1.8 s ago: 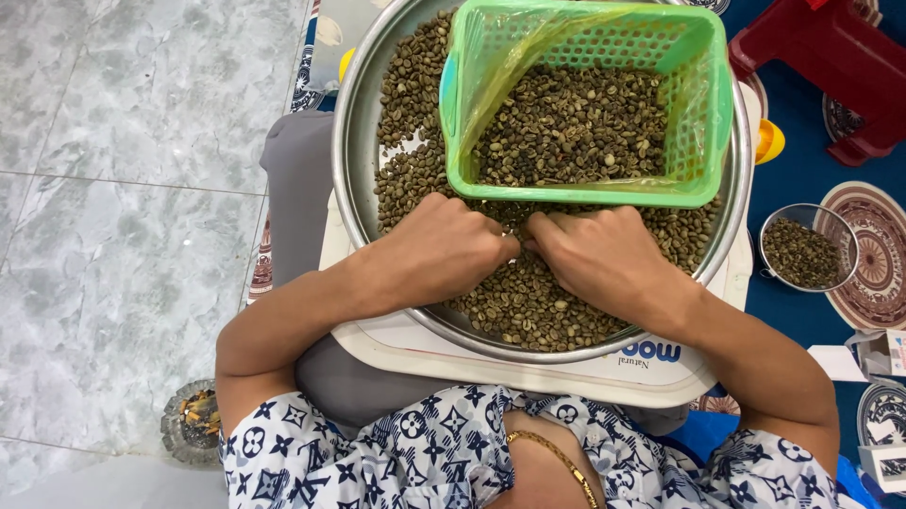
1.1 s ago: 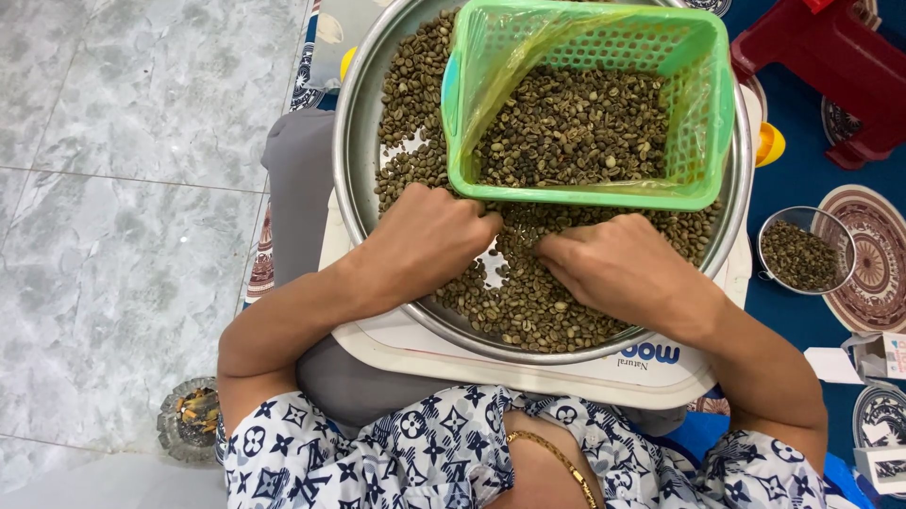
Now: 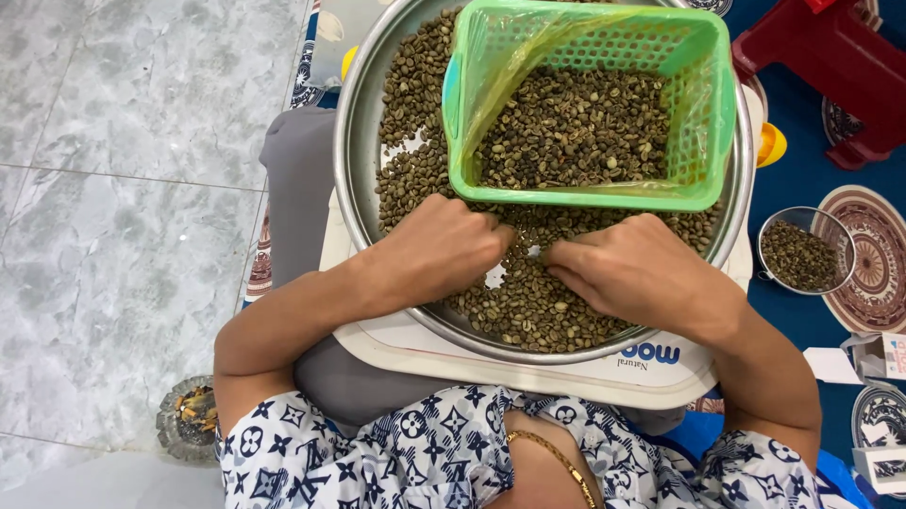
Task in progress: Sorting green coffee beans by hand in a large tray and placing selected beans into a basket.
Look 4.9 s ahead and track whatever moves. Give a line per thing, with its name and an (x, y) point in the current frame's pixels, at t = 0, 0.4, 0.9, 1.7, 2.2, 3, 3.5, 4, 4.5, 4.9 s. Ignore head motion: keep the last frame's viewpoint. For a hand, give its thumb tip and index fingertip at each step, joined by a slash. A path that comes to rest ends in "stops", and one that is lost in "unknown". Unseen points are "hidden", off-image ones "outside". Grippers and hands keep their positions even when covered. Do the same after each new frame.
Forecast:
green coffee bean: hidden hidden (538, 250) (563, 195) hidden hidden hidden hidden hidden hidden
left hand: (480, 242)/(480, 247) (471, 232)/(467, 243) (479, 248)/(487, 242) (492, 296)/(496, 297) (507, 277)/(486, 286) (449, 223)/(465, 225) (486, 242)/(479, 241) (443, 238)/(442, 248) (461, 245)/(453, 257) (467, 251)/(458, 255)
right hand: (560, 272)/(551, 268) (558, 265)/(543, 246) (561, 265)/(543, 243) (567, 186)/(565, 189) (692, 256)/(666, 301) (552, 252)/(542, 252) (515, 276)/(521, 272) (502, 284)/(503, 270) (529, 257)/(508, 252) (523, 256)/(514, 255)

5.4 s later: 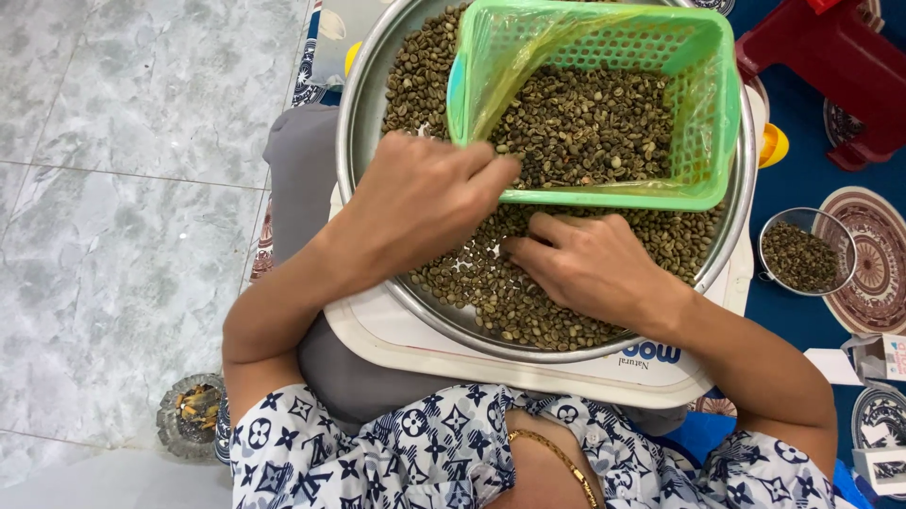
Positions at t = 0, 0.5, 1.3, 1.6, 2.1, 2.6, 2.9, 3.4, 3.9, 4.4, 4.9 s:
green coffee bean: hidden (491, 246) (513, 134) hidden hidden hidden hidden hidden hidden hidden hidden
left hand: (491, 169)/(491, 181) (459, 240)/(456, 257) (506, 134)/(491, 148) (463, 219)/(444, 237) (443, 229)/(428, 245) (467, 232)/(457, 241) (463, 227)/(458, 239) (493, 272)/(478, 290) (491, 287)/(499, 283) (490, 236)/(501, 242) (484, 233)/(498, 238)
right hand: (518, 250)/(514, 252) (519, 259)/(506, 260) (493, 255)/(485, 254) (479, 262)/(481, 254) (523, 236)/(521, 227) (536, 271)/(528, 257) (631, 451)/(528, 320) (558, 365)/(597, 341) (534, 260)/(530, 255) (541, 273)/(534, 279) (526, 270)/(523, 274)

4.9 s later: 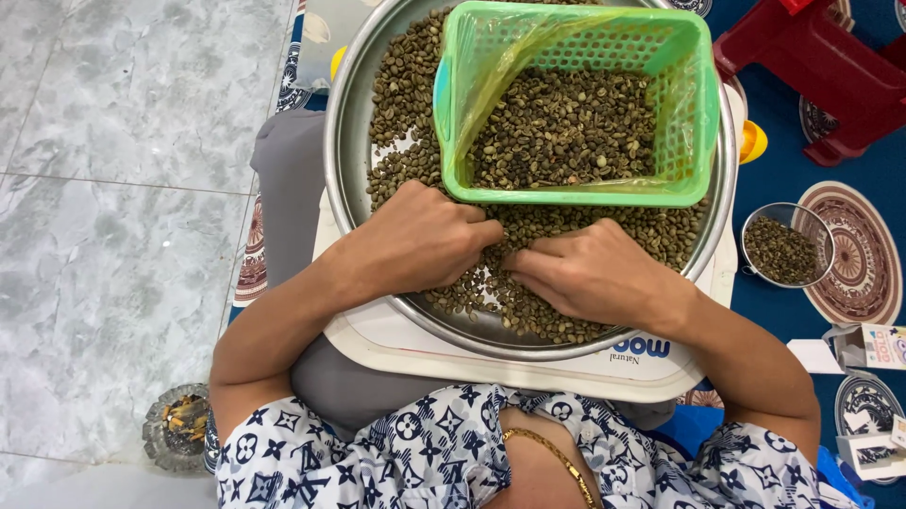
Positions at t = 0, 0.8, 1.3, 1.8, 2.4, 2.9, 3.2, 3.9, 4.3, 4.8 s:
green coffee bean: hidden hidden hidden hidden hidden hidden (509, 273) (566, 187) hidden hidden
left hand: (475, 234)/(488, 238) (485, 235)/(486, 236) (487, 246)/(488, 247) (454, 255)/(456, 259) (456, 258)/(458, 261) (472, 253)/(469, 247) (466, 242)/(456, 248) (505, 259)/(509, 263) (514, 268)/(499, 264) (487, 264)/(492, 264)
right hand: (517, 269)/(514, 274) (516, 279)/(515, 280) (525, 269)/(523, 266) (515, 277)/(509, 279) (522, 260)/(519, 262) (520, 268)/(516, 280) (521, 274)/(514, 276) (575, 194)/(560, 182) (546, 258)/(542, 257) (538, 267)/(526, 263)

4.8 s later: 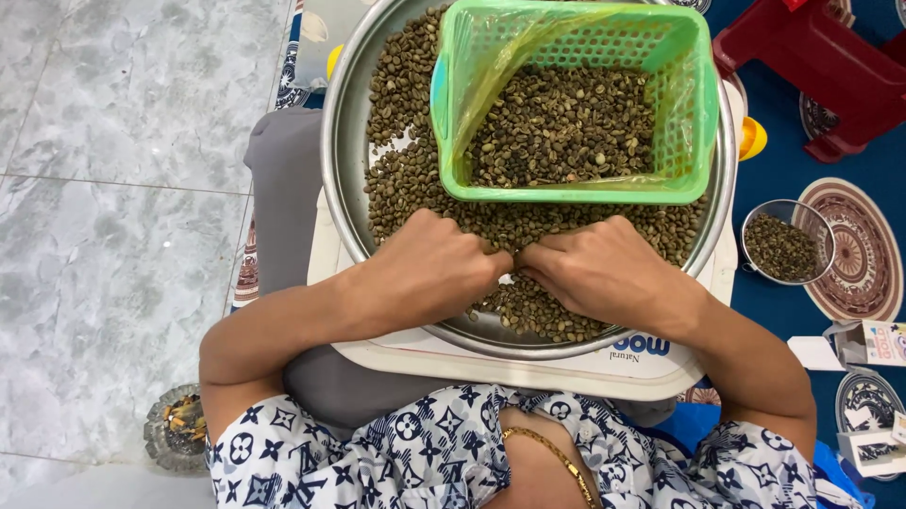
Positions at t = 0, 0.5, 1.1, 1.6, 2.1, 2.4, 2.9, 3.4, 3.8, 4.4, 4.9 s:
green coffee bean: hidden hidden hidden hidden hidden hidden (532, 259) (602, 156) hidden hidden hidden
left hand: (485, 264)/(490, 264) (472, 220)/(477, 229) (517, 262)/(482, 243) (502, 218)/(503, 223) (469, 223)/(467, 234) (483, 236)/(483, 245) (491, 243)/(489, 249) (521, 266)/(525, 269) (512, 254)/(499, 261) (500, 238)/(496, 243) (479, 235)/(488, 239)
right hand: (536, 266)/(524, 263) (552, 231)/(548, 219) (529, 257)/(527, 260) (523, 250)/(528, 255) (551, 227)/(541, 226) (548, 262)/(542, 267) (540, 260)/(540, 258) (598, 154)/(622, 122) (562, 271)/(572, 272) (547, 266)/(535, 257) (524, 268)/(522, 277)

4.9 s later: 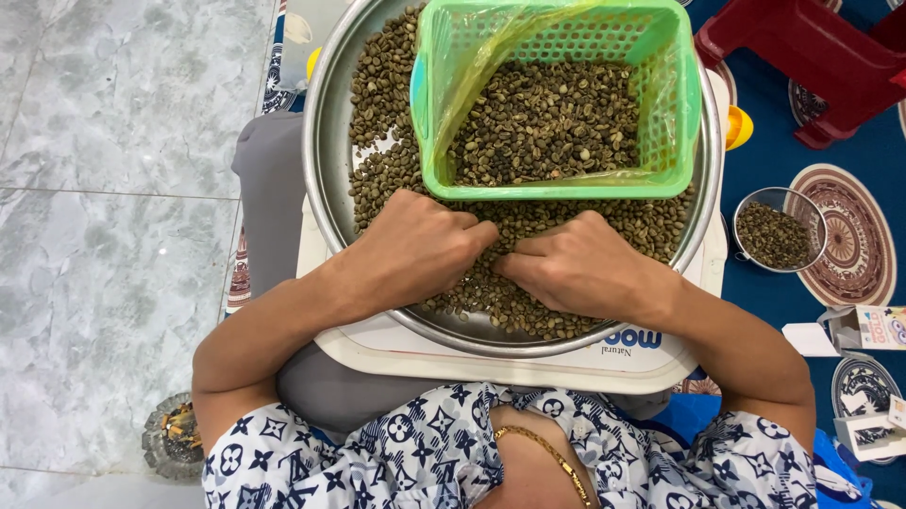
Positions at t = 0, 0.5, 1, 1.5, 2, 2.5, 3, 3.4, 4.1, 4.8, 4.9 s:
green coffee bean: hidden hidden hidden hidden hidden (481, 282) (560, 155) hidden hidden hidden hidden
green coffee bean: hidden hidden hidden hidden hidden hidden hidden (500, 281) (498, 173) hidden hidden
left hand: (468, 234)/(478, 238) (468, 236)/(476, 237) (475, 253)/(476, 259) (481, 256)/(484, 260) (471, 275)/(464, 280) (487, 253)/(487, 251) (471, 263)/(458, 276) (476, 292)/(468, 296) (482, 190)/(486, 190) (452, 280)/(448, 290) (453, 279)/(448, 284)
right hand: (514, 266)/(513, 275) (513, 270)/(507, 274) (529, 269)/(513, 267) (516, 270)/(510, 266) (537, 247)/(523, 242) (494, 285)/(493, 291) (553, 166)/(561, 144) (525, 273)/(528, 275) (514, 279)/(510, 286) (524, 265)/(510, 267) (523, 283)/(518, 286)

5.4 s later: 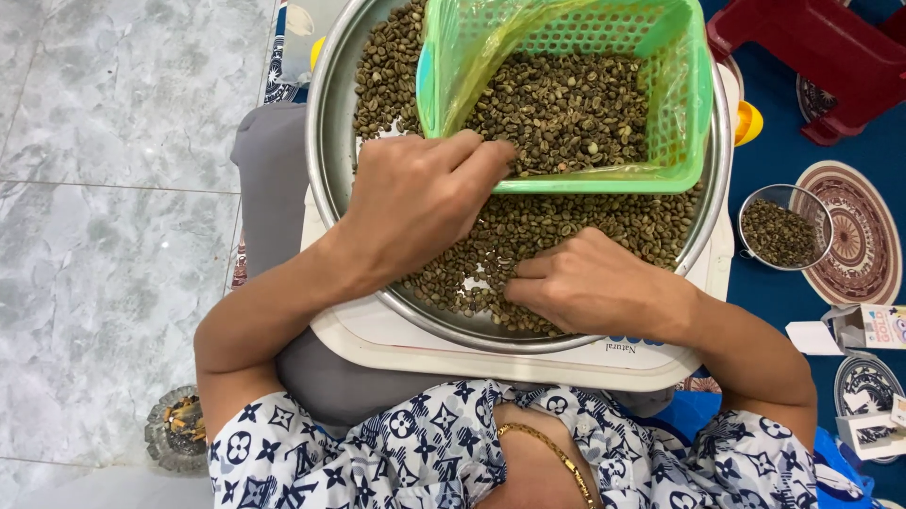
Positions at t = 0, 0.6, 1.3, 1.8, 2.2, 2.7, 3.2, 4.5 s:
green coffee bean: (508, 291) (557, 163) hidden hidden hidden hidden hidden hidden
green coffee bean: hidden hidden hidden hidden hidden (499, 271) (561, 151) hidden
left hand: (500, 161)/(499, 162) (505, 305)/(498, 302) (440, 245)/(458, 246) (468, 242)/(485, 247) (487, 265)/(479, 264) (473, 240)/(476, 245) (493, 259)/(479, 270) (475, 219)/(514, 205)
right hand: (519, 291)/(515, 297) (558, 166)/(564, 163) (519, 279)/(520, 281) (534, 253)/(523, 251) (521, 272)/(511, 275) (520, 269)/(507, 270) (576, 162)/(559, 143) (541, 270)/(536, 268)

